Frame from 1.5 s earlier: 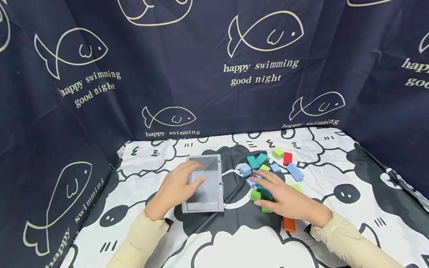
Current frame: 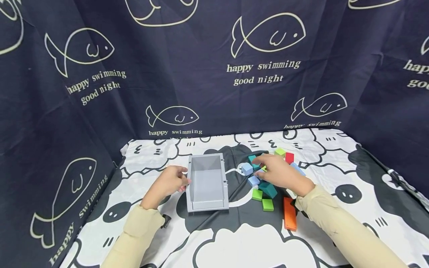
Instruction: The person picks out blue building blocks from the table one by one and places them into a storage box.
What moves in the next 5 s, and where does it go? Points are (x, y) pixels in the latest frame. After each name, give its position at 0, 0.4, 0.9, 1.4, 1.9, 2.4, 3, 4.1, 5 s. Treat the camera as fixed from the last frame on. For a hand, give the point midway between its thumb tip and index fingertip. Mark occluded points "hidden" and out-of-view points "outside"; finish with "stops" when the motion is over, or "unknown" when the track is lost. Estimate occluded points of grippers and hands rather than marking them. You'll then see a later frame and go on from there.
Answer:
small flat light blue block: (254, 181) (254, 181) (253, 182) (253, 180) (252, 180) (253, 180) (253, 174) (231, 162) (206, 175)
right hand: (257, 169) (256, 174) (256, 180) (254, 183) (255, 183) (256, 183) (255, 177) (233, 163) (207, 178)

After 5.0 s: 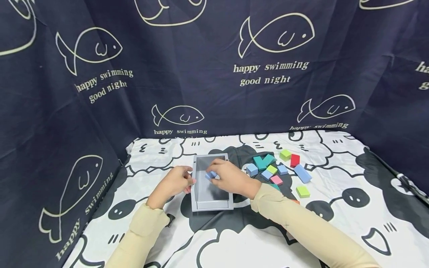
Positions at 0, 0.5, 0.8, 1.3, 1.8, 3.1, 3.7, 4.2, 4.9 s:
small flat light blue block: (211, 175) (208, 181) (208, 185) (209, 189) (209, 189) (212, 186) stops
right hand: (212, 178) (210, 183) (213, 186) (215, 189) (215, 190) (216, 175) (235, 160) (248, 162) (251, 171)

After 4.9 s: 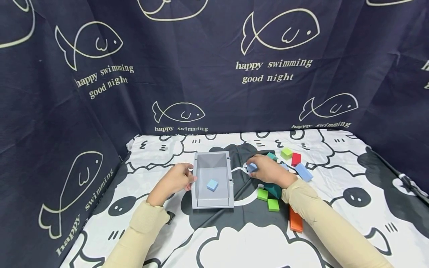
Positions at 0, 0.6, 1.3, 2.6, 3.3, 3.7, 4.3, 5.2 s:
light blue cube block: (252, 167) (252, 168) (252, 168) (247, 161) (232, 158) (223, 163) (213, 172) (212, 184)
right hand: (252, 170) (252, 169) (252, 169) (248, 161) (232, 159) (223, 164) (214, 174) (213, 187)

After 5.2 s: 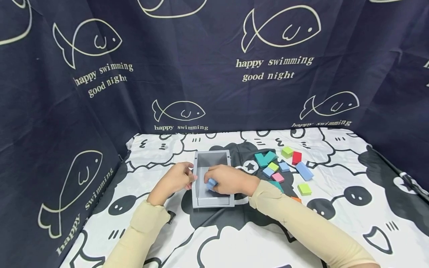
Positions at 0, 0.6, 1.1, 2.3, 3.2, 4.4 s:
right hand: (213, 186) (213, 187) (212, 188) (227, 171) (253, 170) (271, 172)

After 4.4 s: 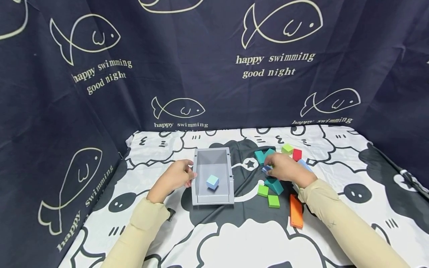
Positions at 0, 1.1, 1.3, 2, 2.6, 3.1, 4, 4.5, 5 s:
small flat light blue block: (267, 169) (267, 172) (267, 172) (267, 171) (265, 164) (258, 155) (241, 145) (225, 153) (216, 162)
right hand: (271, 170) (272, 174) (271, 173) (271, 173) (267, 164) (261, 154) (243, 146) (227, 153) (217, 164)

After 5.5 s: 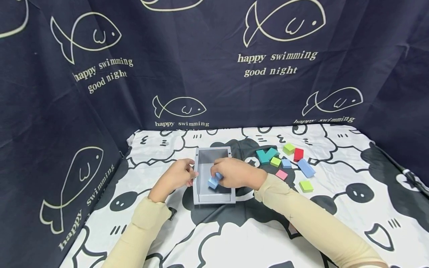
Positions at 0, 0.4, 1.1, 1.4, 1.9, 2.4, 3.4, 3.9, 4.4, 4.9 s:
small flat light blue block: (218, 176) (219, 182) (220, 187) stops
right hand: (221, 180) (224, 186) (225, 186) (224, 187) (223, 187) (219, 184) (235, 169) (252, 161) (271, 154) (282, 151)

